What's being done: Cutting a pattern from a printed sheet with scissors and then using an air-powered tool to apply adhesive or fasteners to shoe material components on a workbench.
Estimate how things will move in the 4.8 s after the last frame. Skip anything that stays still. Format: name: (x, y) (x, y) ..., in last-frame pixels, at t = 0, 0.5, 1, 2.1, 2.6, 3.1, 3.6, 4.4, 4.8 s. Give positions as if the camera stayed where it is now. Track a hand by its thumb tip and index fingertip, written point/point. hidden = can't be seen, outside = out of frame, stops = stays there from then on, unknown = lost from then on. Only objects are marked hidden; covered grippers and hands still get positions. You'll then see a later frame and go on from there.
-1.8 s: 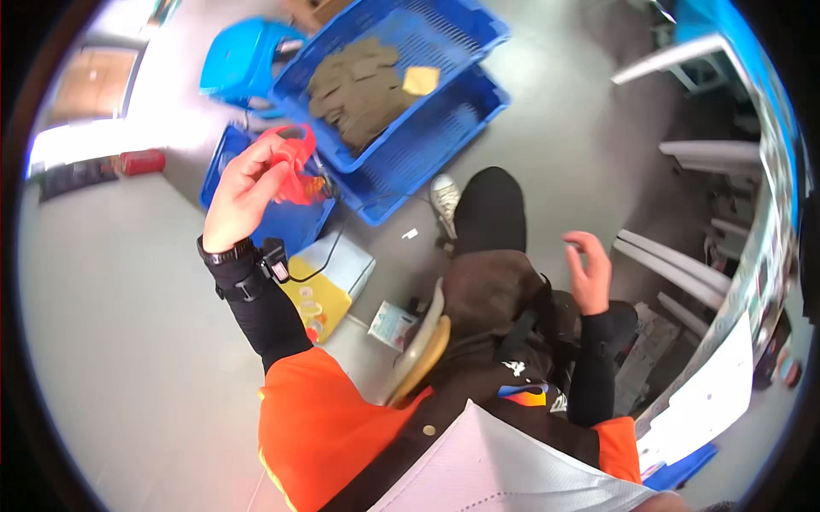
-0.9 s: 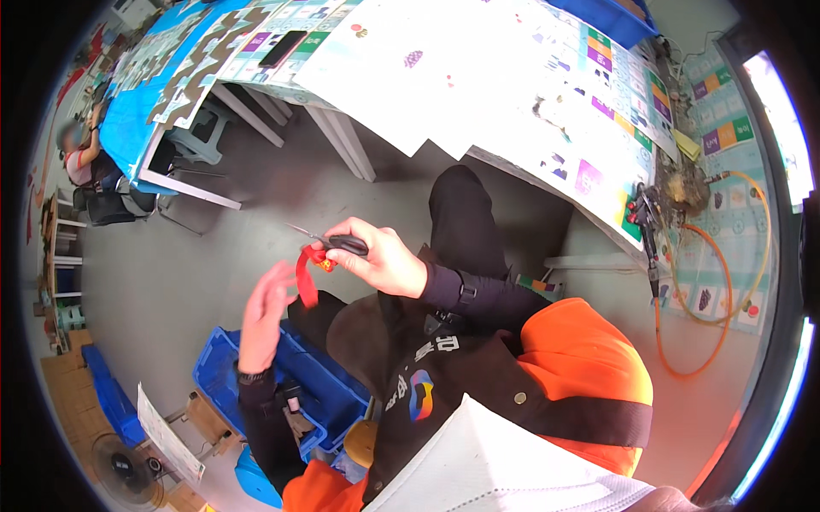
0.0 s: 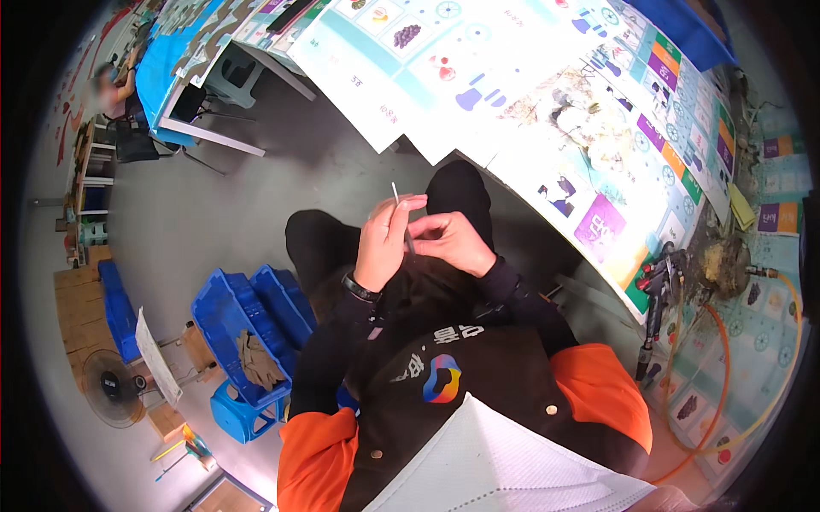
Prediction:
black-handled scissors with red lanyard: (405, 224) (461, 212) (421, 226) (422, 199) (423, 200) (430, 205) (423, 202) (413, 207) (413, 205)
printed sheet with fruit pictures: (429, 70) (429, 59) (416, 86) (423, 90) (424, 90) (425, 91) (425, 91) stops
left hand: (397, 199)/(414, 198) (379, 126)/(401, 145) (363, 156)/(381, 168) (379, 171)/(393, 187) (382, 171)/(395, 187) (383, 173)/(397, 187) (382, 174)/(396, 187) (370, 176)/(385, 191) (372, 177)/(385, 195)
right hand: (411, 245)/(404, 237) (458, 224)/(457, 226) (417, 240)/(418, 234) (419, 204)/(424, 208) (423, 204)/(427, 212) (424, 211)/(427, 212) (418, 214)/(422, 198) (408, 219)/(412, 200) (405, 215)/(407, 199)

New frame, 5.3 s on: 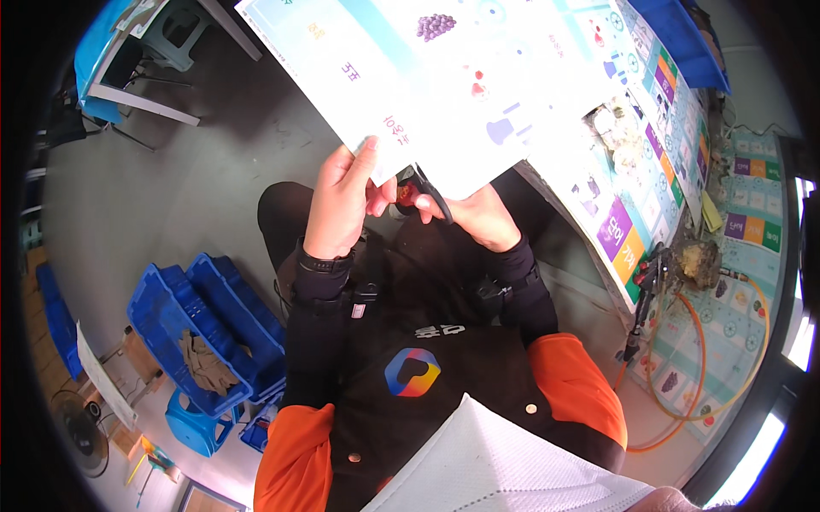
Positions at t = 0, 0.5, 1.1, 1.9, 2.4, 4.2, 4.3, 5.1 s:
black-handled scissors with red lanyard: (425, 187) (415, 200) (408, 202) (412, 208) (410, 207) (418, 213) (417, 212) (423, 201)
printed sheet with fruit pictures: (454, 58) (453, 57) (470, 62) (475, 72) (484, 79) (486, 77) (485, 76) (492, 73)
left hand: (371, 138)/(391, 149) (357, 133)/(377, 143) (354, 139)/(375, 151) (362, 145)/(380, 158) (366, 146)/(384, 161) (372, 152)/(389, 158) (372, 152)/(389, 157) (378, 148)/(394, 155)
right hand: (417, 199)/(416, 171) (407, 225)/(407, 198) (415, 203)/(407, 182) (415, 220)/(403, 206) (428, 232)/(408, 205) (407, 224)/(410, 201) (406, 224)/(409, 201) (399, 203)/(411, 184)

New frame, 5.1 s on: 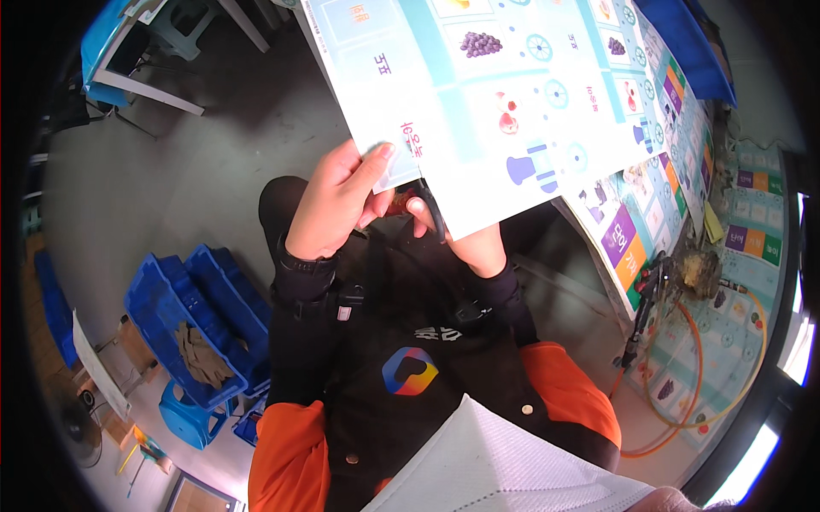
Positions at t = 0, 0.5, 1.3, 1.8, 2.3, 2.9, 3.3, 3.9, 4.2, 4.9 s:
black-handled scissors with red lanyard: (428, 200) (428, 198) (425, 205) (449, 268) (427, 254) (405, 239) (443, 213) (451, 194) (451, 194) (449, 187)
printed sheet with fruit pictures: (502, 74) (501, 74) (497, 84) (489, 120) (478, 53) outside outside (388, 37) (390, 42) (391, 44)
left hand: (385, 145)/(400, 152) (387, 151)/(404, 155) (357, 122)/(379, 141) (367, 147)/(377, 118) (340, 188)/(347, 130) (137, 140)/(106, 118) (380, 93)/(404, 103) (391, 118)/(415, 125) (394, 117)/(414, 123) (399, 121)/(416, 124)
right hand: (405, 201)/(417, 183) (403, 191)/(409, 181) (404, 201)/(407, 186) (429, 271)/(432, 227) (419, 261)/(408, 224) (402, 258)/(415, 247) (433, 230)/(430, 223) (434, 194)/(441, 206) (434, 191)/(439, 205) (436, 184)/(438, 209)

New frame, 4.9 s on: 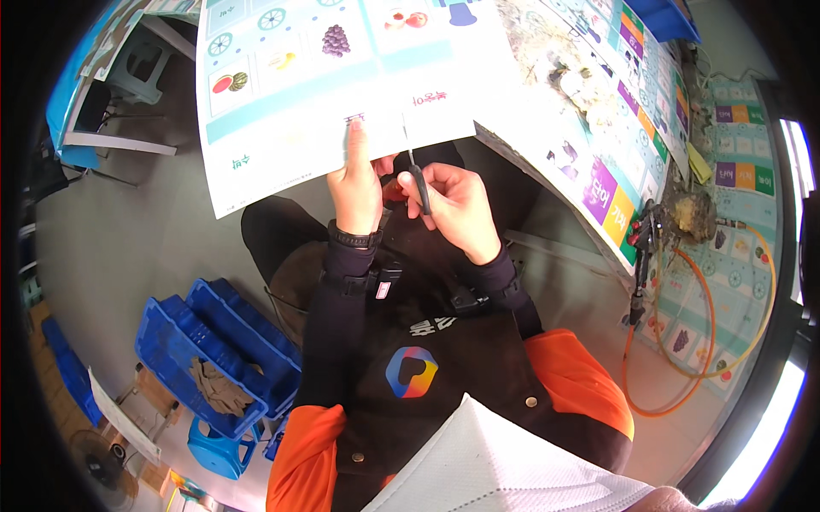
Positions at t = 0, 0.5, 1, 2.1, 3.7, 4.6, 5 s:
black-handled scissors with red lanyard: (416, 175) (422, 166) (426, 157) (518, 195) (415, 193) (413, 182) (382, 154)
printed sheet with fruit pictures: (337, 47) (344, 46) (341, 40) (343, 7) (343, 7) (113, 240) (179, 486)
left hand: (354, 120)/(373, 120) (368, 127)/(390, 124) (402, 114)/(435, 123) outside (269, 140)/(243, 129) (117, 325)/(114, 308) (236, 487)/(231, 481)
right hand: (402, 175)/(411, 199) (408, 168)/(414, 190) (415, 156)/(419, 179) (518, 213)/(494, 206) (433, 210)/(419, 195) (424, 191)/(413, 189) (395, 165)/(384, 160)

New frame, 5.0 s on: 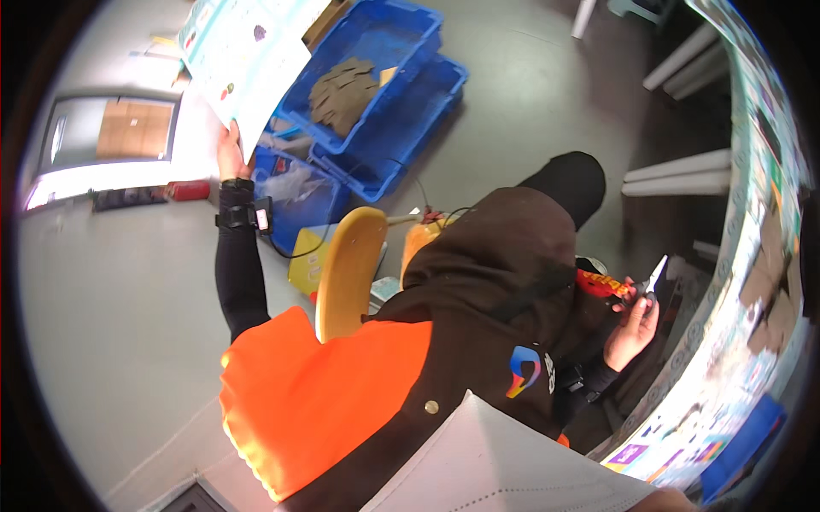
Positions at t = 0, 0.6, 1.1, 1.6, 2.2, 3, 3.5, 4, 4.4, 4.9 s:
black-handled scissors with red lanyard: (648, 285) (655, 259) (654, 262) (651, 273) (665, 240) (554, 262) (500, 135) (242, 192) (287, 168) hidden
printed sheet with fruit pictures: (250, 45) (233, 223) (269, 248) (312, 228) (312, 228) (312, 228) (312, 228) (312, 228) (312, 228) hidden
left hand: (232, 121)/(236, 113) (246, 283)/(248, 281) (260, 300)/(269, 300) (235, 269)/(243, 267) (590, 263)/(648, 228) (626, 213)/(618, 211) (498, 134)/(496, 138) (257, 177)/(254, 181) (284, 83)/(286, 85) (696, 156)/(703, 146)
right hand: (642, 298)/(642, 286) (645, 274)/(643, 261) (645, 275)/(641, 263) (644, 289)/(642, 276) (666, 284)/(675, 262) (589, 275)/(592, 261) (576, 242)/(585, 224) (628, 301)/(628, 295) (630, 315)/(631, 311) (605, 317)/(606, 315)

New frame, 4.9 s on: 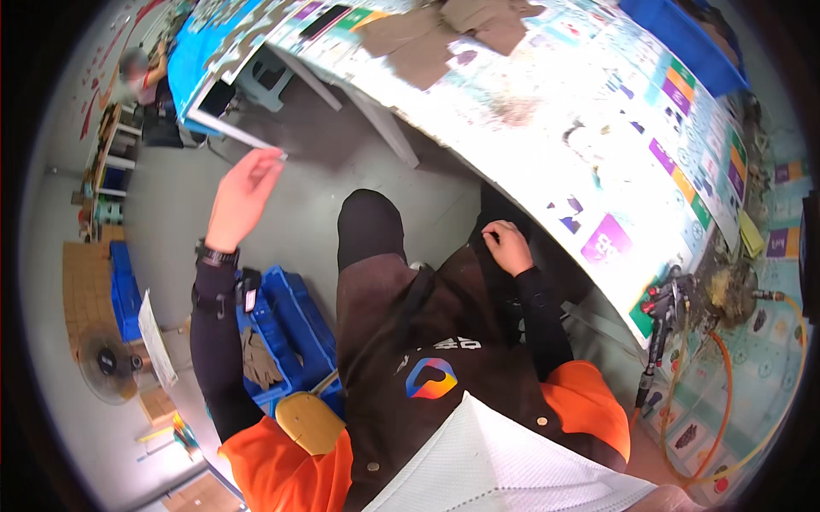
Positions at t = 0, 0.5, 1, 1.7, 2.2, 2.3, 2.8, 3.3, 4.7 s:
curved brown shoe piece: (418, 59) (418, 59) (418, 59) (414, 60) (485, 101) (474, 122) (481, 165) (468, 165) (543, 177)
curved brown shoe piece with white marking: hidden hidden hidden hidden (470, 194) (481, 205) (503, 238) (437, 235) (555, 248)
left hand: (273, 171)/(275, 156) (396, 51)/(388, 33) (413, 49)/(433, 23) (408, 38)/(414, 24) (434, 131)/(440, 99) (443, 154)/(447, 122) (455, 207)/(473, 192) (452, 193)/(470, 183) (525, 193)/(536, 188)
right hand: (486, 235)/(486, 232) (481, 245)/(483, 240) (487, 258)/(489, 253) (485, 255)/(486, 245) (490, 225)/(499, 193) (500, 227)/(504, 202) (529, 254)/(537, 228) (514, 251)/(560, 179) (571, 265)/(590, 243)

